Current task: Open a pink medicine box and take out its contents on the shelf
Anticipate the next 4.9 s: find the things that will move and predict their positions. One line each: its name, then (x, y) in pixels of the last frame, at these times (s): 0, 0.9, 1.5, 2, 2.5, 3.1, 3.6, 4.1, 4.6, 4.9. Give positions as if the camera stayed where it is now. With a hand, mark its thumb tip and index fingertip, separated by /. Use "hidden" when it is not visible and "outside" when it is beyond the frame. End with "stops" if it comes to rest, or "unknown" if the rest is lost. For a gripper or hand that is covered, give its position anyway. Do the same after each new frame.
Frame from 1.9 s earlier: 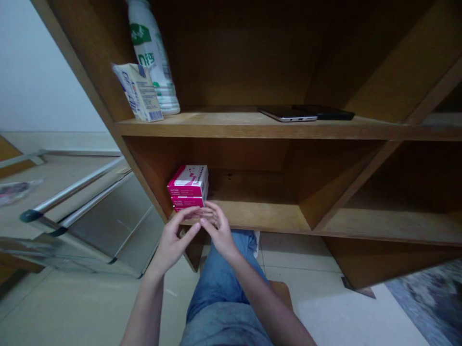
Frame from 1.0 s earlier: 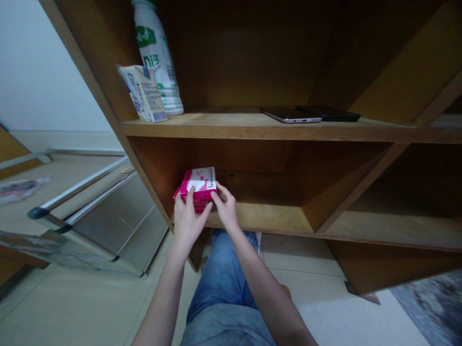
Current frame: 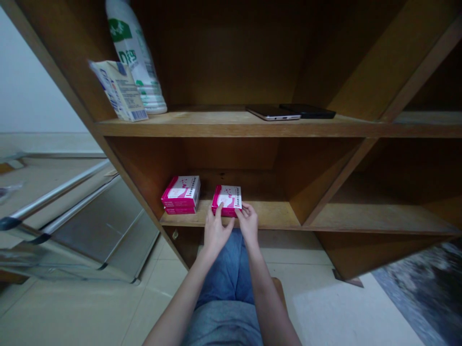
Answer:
left hand: (231, 218)/(222, 203) (219, 206)/(217, 197) (220, 206)/(217, 195) (220, 211)/(217, 194) (219, 213)/(214, 196) (213, 217)/(217, 212) (215, 220)/(215, 211) stops

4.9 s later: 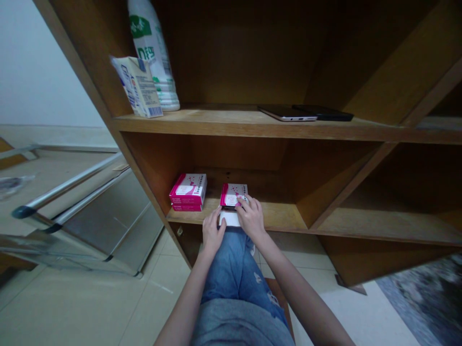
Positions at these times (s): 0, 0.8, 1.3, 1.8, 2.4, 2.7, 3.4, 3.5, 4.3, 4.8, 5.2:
stack of dark medicine packets: hidden (228, 210) (229, 210) (234, 205) (240, 209) (242, 211) (239, 219) (239, 217) (276, 200) (264, 201) (263, 198)
left hand: (223, 219)/(222, 208) (228, 222)/(221, 207) (230, 224)/(221, 205) (231, 205)/(227, 192) (229, 194)/(229, 186) stops
right hand: (238, 209)/(235, 208) (237, 214)/(233, 208) (237, 214)/(234, 210) (242, 207)/(238, 202) (250, 215)/(244, 211) (246, 224)/(240, 208) (242, 234)/(232, 220) (242, 233)/(231, 219) (272, 207)/(269, 194) (263, 211)/(259, 198) (252, 205)/(251, 200)

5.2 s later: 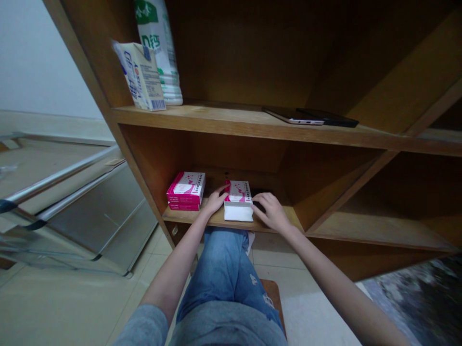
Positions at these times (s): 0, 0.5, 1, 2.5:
folded white paper leaflet: hidden (234, 207) (237, 210) (264, 206)
right hand: (252, 207)/(250, 202) (222, 213)/(230, 207) (230, 221)/(232, 209) (272, 208)/(268, 202)

